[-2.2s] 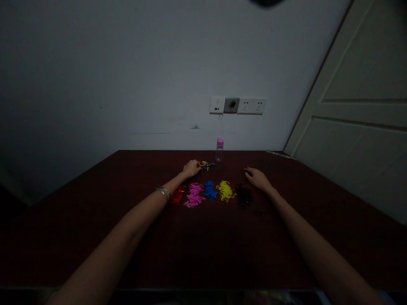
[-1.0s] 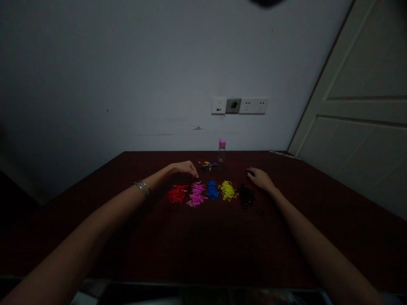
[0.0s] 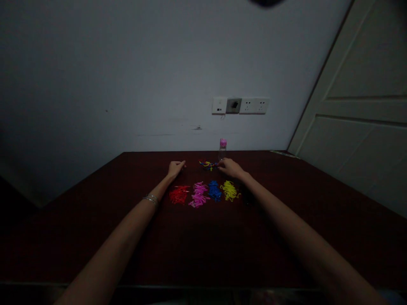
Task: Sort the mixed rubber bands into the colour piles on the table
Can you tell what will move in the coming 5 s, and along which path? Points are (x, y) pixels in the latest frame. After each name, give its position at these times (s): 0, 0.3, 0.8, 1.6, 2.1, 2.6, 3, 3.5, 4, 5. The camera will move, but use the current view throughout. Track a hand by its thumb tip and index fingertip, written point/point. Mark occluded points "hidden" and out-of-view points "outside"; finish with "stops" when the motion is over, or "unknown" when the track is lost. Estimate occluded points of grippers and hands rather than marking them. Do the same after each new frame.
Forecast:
black rubber band: hidden hidden (206, 169) (246, 178) hidden hidden hidden hidden hidden hidden
blue rubber band: hidden hidden hidden hidden hidden hidden (206, 169) (212, 177) hidden hidden
left hand: (185, 161)/(185, 167) (185, 161)/(185, 168) (185, 162)/(185, 168) (186, 163)/(186, 169) (191, 167)/(191, 167) (207, 170)/(207, 169) (206, 169)/(206, 170) (210, 176)/(210, 177) (190, 162)/(189, 168) (187, 161)/(187, 167)
right hand: (220, 168)/(218, 167) (206, 169)/(207, 169) (207, 169)/(207, 170) (248, 177)/(247, 179) (248, 171)/(247, 175) (248, 171)/(247, 175) (248, 172)/(248, 176) (249, 172)/(248, 176) (248, 173)/(246, 175) (211, 170)/(210, 167)

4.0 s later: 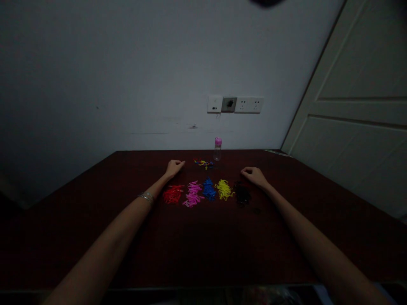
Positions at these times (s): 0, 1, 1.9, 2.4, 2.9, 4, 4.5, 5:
blue rubber band: hidden hidden hidden hidden (210, 167) (208, 177) hidden hidden
left hand: (185, 161)/(184, 167) (182, 160)/(182, 166) (183, 161)/(183, 167) (194, 165)/(193, 166) (209, 168)/(210, 167) (196, 169)/(199, 167) (179, 164)/(181, 163) (179, 166)/(181, 165)
right hand: (243, 172)/(241, 174) (206, 169)/(205, 166) (229, 172)/(227, 171) (239, 170)/(236, 170) (238, 169)/(237, 170) (239, 170)/(237, 171) (238, 169)/(236, 170) (214, 167)/(215, 166)

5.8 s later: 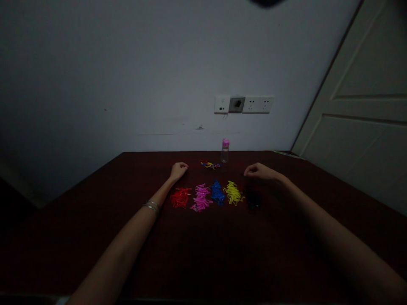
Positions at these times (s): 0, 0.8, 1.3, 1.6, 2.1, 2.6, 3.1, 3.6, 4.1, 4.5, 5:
yellow rubber band: hidden hidden hidden (211, 167) (233, 178) hidden hidden hidden hidden hidden hidden
blue rubber band: hidden hidden hidden hidden hidden hidden hidden hidden (220, 164) (222, 162) (217, 178)
left hand: (186, 168)/(188, 167) (191, 167)/(192, 166) (210, 169)/(209, 169) (209, 170)/(209, 170) (231, 177)/(233, 177) (225, 172)/(225, 171) (187, 162)/(186, 165) stops
right hand: (246, 176)/(245, 178) (251, 177)/(250, 178) (252, 176)/(250, 177) (252, 176)/(250, 177) (252, 176)/(250, 176) (252, 176)/(250, 177) (252, 176)/(250, 177) (233, 167)/(230, 166) (221, 167)/(218, 163) (224, 165)/(221, 163) (222, 179)/(218, 178)

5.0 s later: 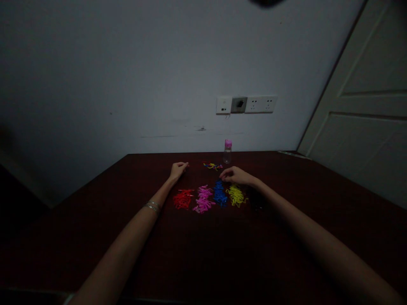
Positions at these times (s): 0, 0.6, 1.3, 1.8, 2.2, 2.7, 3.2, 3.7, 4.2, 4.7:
yellow rubber band: hidden hidden (210, 166) (233, 184) hidden hidden hidden hidden hidden hidden
yellow rubber band: hidden hidden hidden hidden hidden hidden hidden (216, 166) (231, 178) hidden
left hand: (189, 163)/(188, 168) (199, 170)/(198, 169) (210, 169)/(210, 169) (230, 185)/(232, 185) (215, 174)/(216, 173) (196, 166)/(196, 168) stops
right hand: (225, 180)/(221, 179) (239, 174)/(236, 175) (239, 174)/(237, 175) (239, 174)/(237, 175) (239, 174)/(237, 176) (236, 173)/(234, 175) (217, 170)/(216, 165) (217, 168)/(216, 164) (236, 177)/(230, 172) (251, 172)/(248, 171)

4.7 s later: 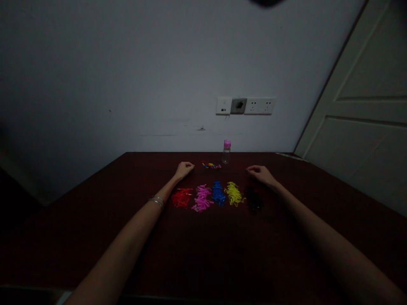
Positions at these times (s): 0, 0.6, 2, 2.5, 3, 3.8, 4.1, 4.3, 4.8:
pink rubber band: hidden hidden hidden (220, 166) (220, 166) (219, 165) (204, 184) (202, 187) hidden
left hand: (194, 166)/(194, 168) (212, 170)/(212, 169) (217, 166)/(217, 168) (183, 160)/(184, 164) stops
right hand: (249, 172)/(246, 172) (252, 174)/(248, 174) (252, 174)/(248, 173) (250, 174)/(247, 174) (226, 167)/(223, 166) (221, 167)/(218, 164) (209, 185)/(204, 182) (207, 189)/(201, 186) (213, 171)/(210, 166)

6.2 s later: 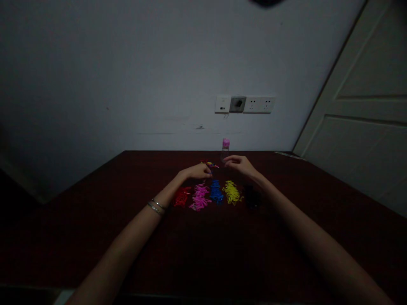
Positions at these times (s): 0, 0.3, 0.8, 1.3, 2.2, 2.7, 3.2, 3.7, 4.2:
blue rubber band: hidden hidden hidden hidden (213, 168) (214, 179) hidden hidden hidden
left hand: (211, 177)/(206, 181) (211, 181)/(214, 182) (202, 166)/(203, 168) (202, 165)/(202, 164) (211, 170)/(212, 171) (212, 179)/(214, 178) (186, 158)/(185, 161) stops
right hand: (227, 165)/(224, 162) (240, 165)/(237, 163) (246, 169)/(244, 166) (246, 170)/(243, 168) (244, 170)/(242, 169) (245, 171)/(242, 169) (242, 169)/(239, 168) (222, 165)/(219, 163) (218, 166)/(216, 163)

